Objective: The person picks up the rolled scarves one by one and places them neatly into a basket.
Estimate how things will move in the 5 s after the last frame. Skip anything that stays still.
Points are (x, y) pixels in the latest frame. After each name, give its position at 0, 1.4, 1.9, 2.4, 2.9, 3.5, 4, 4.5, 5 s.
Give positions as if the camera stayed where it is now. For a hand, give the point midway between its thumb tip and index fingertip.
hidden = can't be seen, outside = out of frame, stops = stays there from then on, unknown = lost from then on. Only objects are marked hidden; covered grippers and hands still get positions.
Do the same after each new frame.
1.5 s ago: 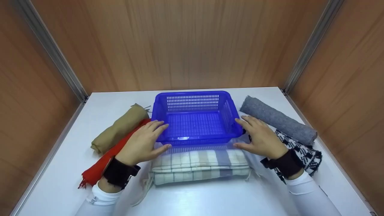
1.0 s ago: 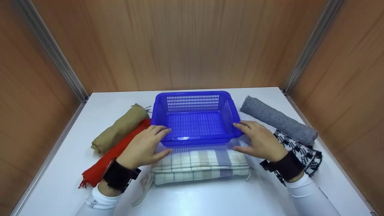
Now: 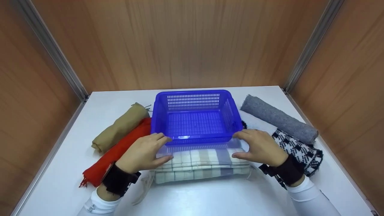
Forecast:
left hand: (169, 150) (178, 165) (178, 165) (179, 165) (179, 167) (178, 165) stops
right hand: (230, 148) (224, 160) (222, 162) (222, 163) (221, 164) (221, 161) stops

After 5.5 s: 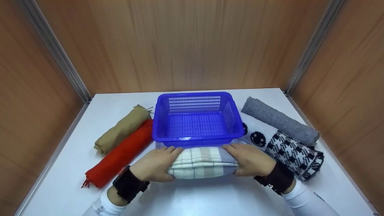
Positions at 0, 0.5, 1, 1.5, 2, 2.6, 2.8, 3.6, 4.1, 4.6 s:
cream plaid rolled scarf: (203, 163) (203, 160) (204, 156) (204, 153) (203, 149) (203, 145) (203, 144) (203, 140) (204, 136) (205, 133)
left hand: (177, 164) (176, 162) (177, 157) (176, 154) (175, 151) (175, 147) (174, 147) (175, 142) (175, 139) (176, 135)
right hand: (225, 160) (227, 158) (228, 153) (229, 150) (227, 147) (227, 143) (227, 142) (227, 138) (227, 135) (229, 131)

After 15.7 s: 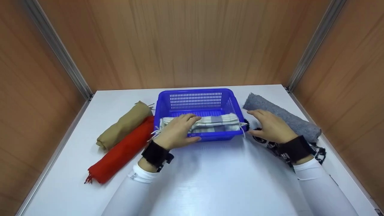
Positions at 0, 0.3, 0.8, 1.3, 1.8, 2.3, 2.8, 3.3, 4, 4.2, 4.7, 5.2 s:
left hand: (198, 129) (200, 130) (202, 131) (205, 133) (207, 134) (209, 134) (213, 135) (214, 135) (222, 137) (224, 137) (231, 137) (237, 139)
right hand: (246, 122) (250, 123) (258, 126) (265, 130) (271, 134) (275, 138) (276, 139) (276, 141) (278, 141) stops

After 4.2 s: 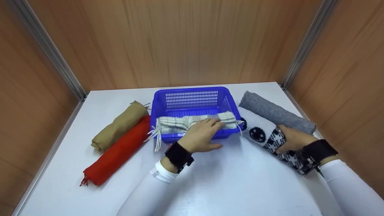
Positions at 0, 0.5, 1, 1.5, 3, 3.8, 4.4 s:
black and white patterned rolled scarf: (278, 140) (277, 141) (278, 142) (278, 142) (281, 145) (282, 147) (282, 148)
left hand: (222, 135) (229, 135) (234, 137) (241, 139) (257, 145) (260, 146) (259, 148)
right hand: (275, 138) (275, 139) (277, 139) (277, 142) (278, 145) (277, 146) (280, 145)

